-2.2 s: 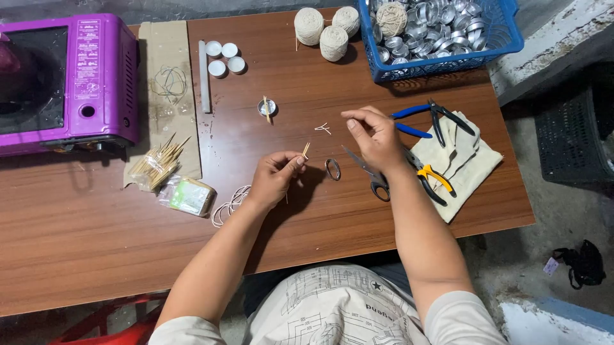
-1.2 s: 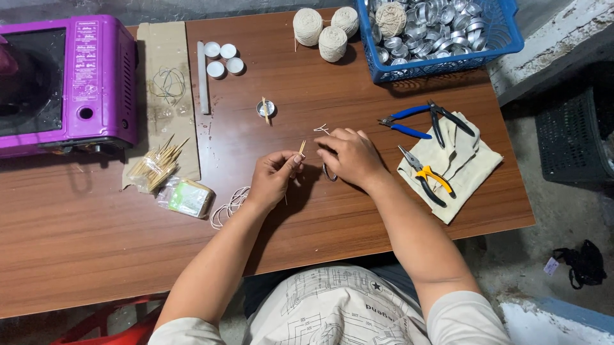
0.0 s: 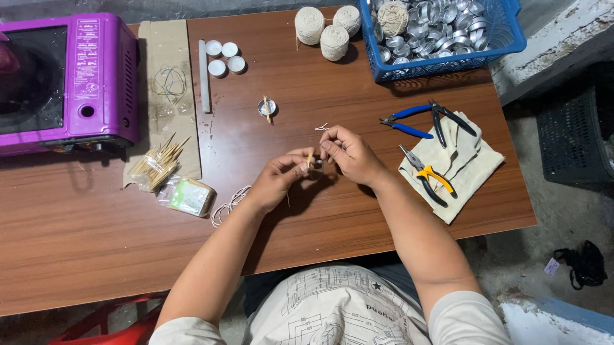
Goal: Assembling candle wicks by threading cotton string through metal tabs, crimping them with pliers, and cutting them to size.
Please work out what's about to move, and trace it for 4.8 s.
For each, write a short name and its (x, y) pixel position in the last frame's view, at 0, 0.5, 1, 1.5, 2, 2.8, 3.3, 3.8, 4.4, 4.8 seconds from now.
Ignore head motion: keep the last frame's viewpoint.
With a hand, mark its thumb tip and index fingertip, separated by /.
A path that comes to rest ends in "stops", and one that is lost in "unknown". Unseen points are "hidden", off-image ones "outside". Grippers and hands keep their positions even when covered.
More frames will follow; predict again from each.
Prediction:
small wooden stick bundle: (310, 156) (303, 150) (298, 149) (304, 154) (306, 154) (308, 164) stops
small dark wire coil: (317, 165) (303, 164) (299, 146) (315, 161) (314, 160) hidden hidden hidden hidden hidden
right hand: (323, 142)/(319, 144) (324, 140)/(322, 141) (335, 132)/(331, 134) (320, 147)/(318, 141) (316, 154)/(315, 141) (311, 163)/(316, 147) (309, 163)/(309, 159) (313, 173)/(307, 160) (313, 172)/(311, 165) (315, 168)/(311, 166)

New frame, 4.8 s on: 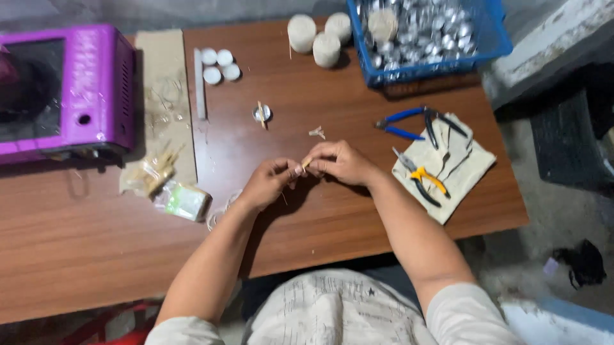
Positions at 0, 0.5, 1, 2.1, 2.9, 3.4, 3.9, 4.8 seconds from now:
black-handled scissors: hidden hidden hidden hidden (368, 175) (364, 172) (335, 201) (329, 199)
right hand: (308, 167)/(304, 165) (307, 169)/(306, 169) (309, 167)/(311, 168) (309, 165)/(307, 166) (418, 188)/(423, 170) (377, 189)/(371, 169) (339, 221)/(328, 206) (331, 217)/(324, 203)

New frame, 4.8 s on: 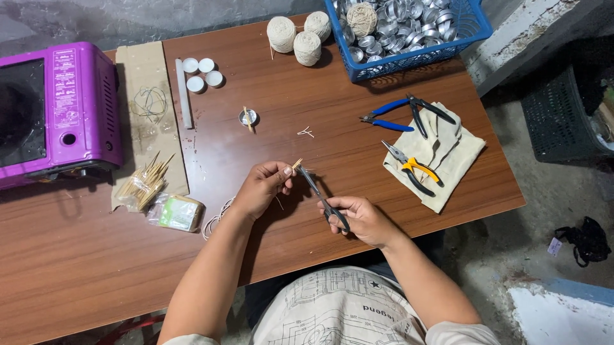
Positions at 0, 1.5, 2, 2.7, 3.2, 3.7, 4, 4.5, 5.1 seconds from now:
small wooden stick bundle: (296, 166) (288, 163) (297, 175) (303, 177) (305, 177) (308, 176) (308, 174) (298, 168) (299, 174)
black-handled scissors: (322, 199) (355, 175) stops
left hand: (292, 169)/(295, 173) (286, 166)/(289, 171) (295, 177)/(298, 182) (299, 179)/(301, 186) (301, 179)/(303, 186) (302, 179)/(305, 182) (301, 176)/(304, 183) (295, 171)/(298, 176) (297, 175)/(299, 180)
right hand: (325, 217)/(318, 203) (365, 196)/(360, 181) (300, 175)/(297, 171) (304, 177)/(303, 179) (306, 177)/(306, 180) (310, 175)/(309, 178) (309, 174)/(308, 176) (407, 165)/(408, 147) (418, 175)/(420, 175)

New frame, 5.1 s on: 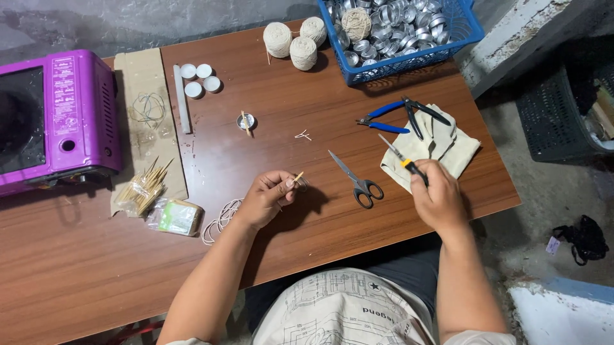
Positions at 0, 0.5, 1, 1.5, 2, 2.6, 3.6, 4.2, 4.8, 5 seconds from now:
yellow and black needle-nose pliers: (408, 165) (327, 209) (325, 206) (353, 185) (344, 173) stops
right hand: (414, 177)/(416, 177) (342, 216)/(332, 219) (341, 216)/(333, 221) (361, 203)/(364, 195) (349, 189)/(354, 183) stops

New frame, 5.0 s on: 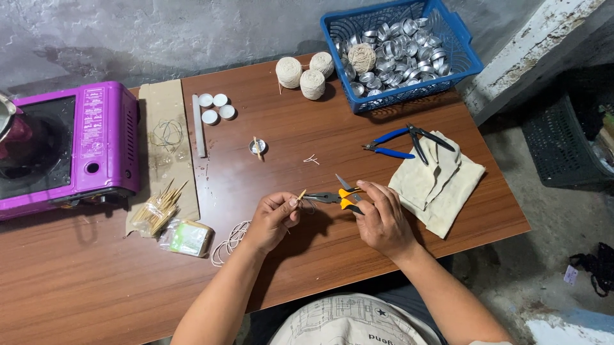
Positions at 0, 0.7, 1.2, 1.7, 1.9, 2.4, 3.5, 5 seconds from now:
small wooden stick bundle: (301, 195) (301, 194) (300, 194) (302, 200) (304, 209) (306, 223) hidden (309, 206)
yellow and black needle-nose pliers: (345, 198) (345, 198) (344, 199) (344, 207) (346, 213) (350, 223) (342, 209) (373, 177)
loose white cotton string: (231, 241) (230, 241) (228, 242) (227, 243) (222, 246) (214, 250) (227, 243) (229, 243)
left hand: (297, 199)/(300, 203) (297, 199)/(300, 203) (296, 198)/(299, 202) (298, 203)/(300, 207) (301, 209)/(303, 214) (303, 219)/(305, 221) (296, 203)/(297, 199) (298, 212)/(302, 208)
right hand: (354, 209)/(359, 206) (353, 208)/(359, 206) (351, 209)/(357, 209) (355, 216)/(360, 213) (359, 219)/(361, 218) (365, 221)/(366, 228) (353, 220)/(355, 216) (380, 196)/(388, 193)

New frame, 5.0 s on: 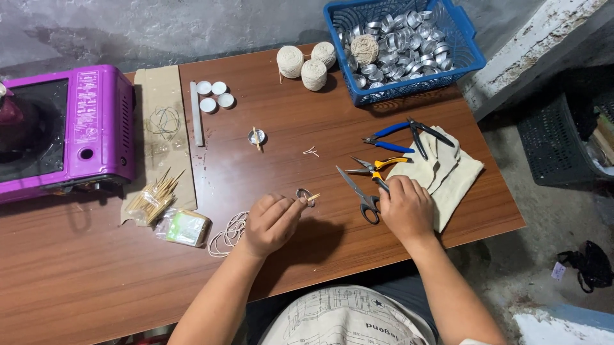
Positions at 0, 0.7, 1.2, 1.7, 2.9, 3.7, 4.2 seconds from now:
small wooden stick bundle: (312, 198) (314, 200) (316, 196) (320, 196) (321, 192) (324, 208) (322, 200)
left hand: (301, 204)/(305, 200) (310, 206)/(311, 203) (310, 204)/(313, 199) (317, 201)/(317, 197) (319, 199)/(320, 198) (310, 206)/(315, 205) (312, 206)/(315, 205)
right hand: (381, 190)/(389, 187) (320, 202)/(319, 198) (323, 195)/(323, 198) (332, 191)/(327, 199) (327, 190)/(328, 194) (331, 212)/(323, 203) (321, 199)/(324, 195)

